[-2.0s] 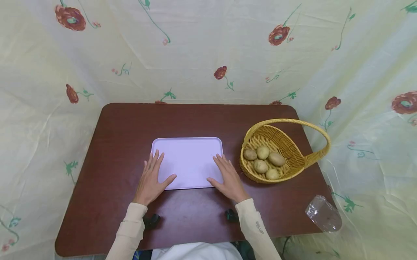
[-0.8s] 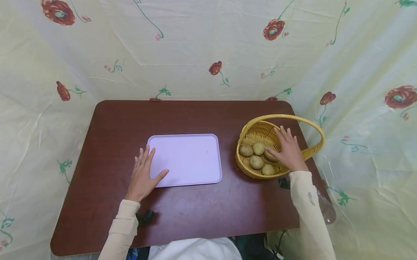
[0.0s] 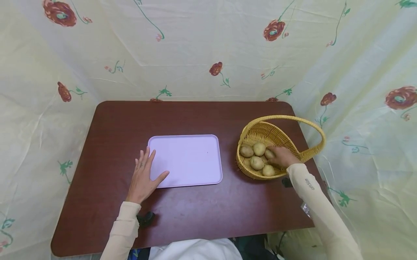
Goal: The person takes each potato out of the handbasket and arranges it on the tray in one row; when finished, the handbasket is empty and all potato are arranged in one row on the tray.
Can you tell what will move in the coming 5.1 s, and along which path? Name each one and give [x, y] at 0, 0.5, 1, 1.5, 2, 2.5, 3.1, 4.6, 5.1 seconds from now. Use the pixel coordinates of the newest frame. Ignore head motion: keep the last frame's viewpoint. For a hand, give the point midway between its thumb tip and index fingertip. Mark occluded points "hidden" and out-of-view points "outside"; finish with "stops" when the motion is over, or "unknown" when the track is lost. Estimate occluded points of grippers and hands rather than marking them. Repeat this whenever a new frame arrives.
large oval potato: [270, 154] [264, 150] [210, 151] [209, 156] [209, 157] [209, 158] [209, 158] [214, 158] [214, 158]
right hand: [267, 155] [258, 149] [206, 152] [205, 157] [205, 158] [205, 159] [204, 159] [255, 141] [254, 148]

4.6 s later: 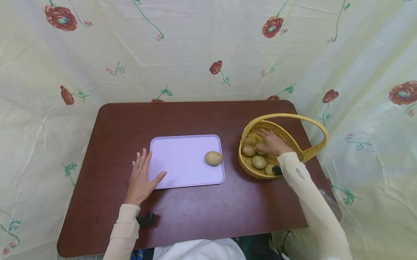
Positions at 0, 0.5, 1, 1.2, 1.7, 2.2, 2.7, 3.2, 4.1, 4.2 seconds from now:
small yellow potato: [261, 149] [260, 149] [265, 145] [255, 143] [198, 152] [196, 157] stops
right hand: [256, 140] [255, 147] [260, 143] [249, 143] [193, 153] [192, 158] [193, 157] [193, 158] [251, 143] [256, 139]

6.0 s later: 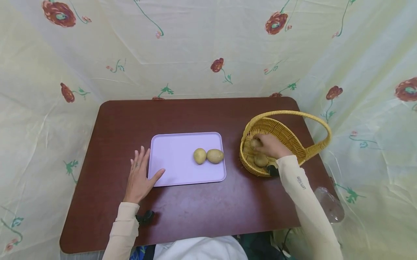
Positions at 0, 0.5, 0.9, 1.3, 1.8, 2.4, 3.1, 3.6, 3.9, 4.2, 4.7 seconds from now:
darker brown potato: [256, 143] [225, 137] [187, 144] [182, 158] [184, 158] stops
right hand: [253, 144] [223, 139] [185, 146] [183, 161] [182, 161] [181, 159] [187, 152] [246, 144] [257, 145] [254, 151] [254, 159]

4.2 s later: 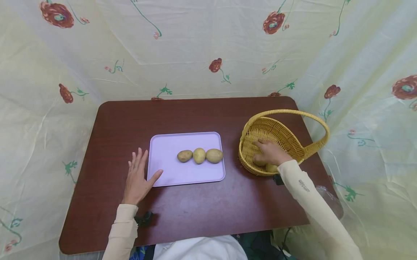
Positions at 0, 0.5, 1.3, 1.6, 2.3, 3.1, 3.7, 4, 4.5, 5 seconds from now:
round tan potato: [259, 160] [258, 159] [189, 142] [167, 155] [169, 159] stops
right hand: [253, 151] [253, 158] [182, 144] [160, 158] [162, 160] [166, 160] [172, 156] [207, 154] [260, 142] [262, 150]

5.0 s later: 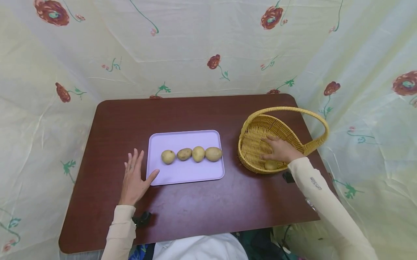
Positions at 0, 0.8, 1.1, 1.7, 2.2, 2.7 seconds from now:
pale round potato: [271, 165] [269, 159] [263, 143] [167, 141] [150, 156] [154, 160]
right hand: [261, 148] [266, 162] [257, 144] [161, 144] [144, 159] [147, 161]

